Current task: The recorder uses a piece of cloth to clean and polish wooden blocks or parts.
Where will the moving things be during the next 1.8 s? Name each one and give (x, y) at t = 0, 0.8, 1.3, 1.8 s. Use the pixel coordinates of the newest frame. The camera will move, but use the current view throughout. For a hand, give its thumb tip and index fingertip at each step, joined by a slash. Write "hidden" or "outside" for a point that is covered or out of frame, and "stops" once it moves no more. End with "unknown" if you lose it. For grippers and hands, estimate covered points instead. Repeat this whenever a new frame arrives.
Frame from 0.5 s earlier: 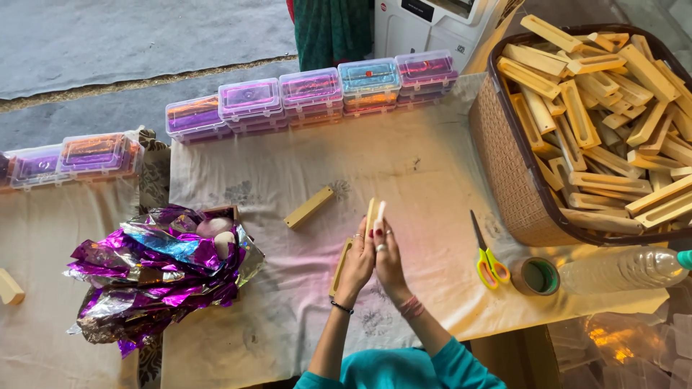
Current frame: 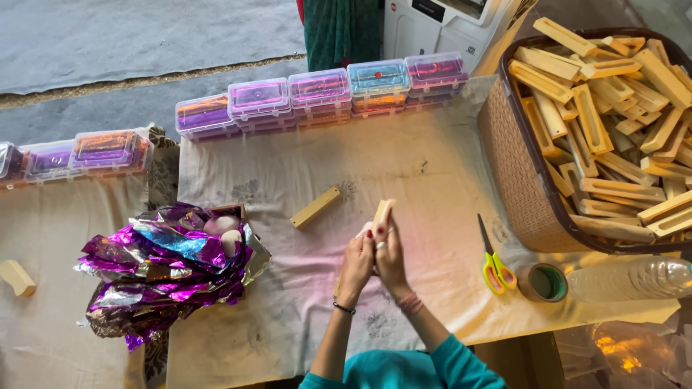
grooved wooden block: (378, 220) (370, 215) (384, 220) (393, 234)
small white cloth: (388, 212) (378, 220) (397, 214) (403, 211)
right hand: (381, 227)/(389, 207) (379, 240)/(378, 219) (389, 225)/(397, 206) (412, 222)/(395, 220)

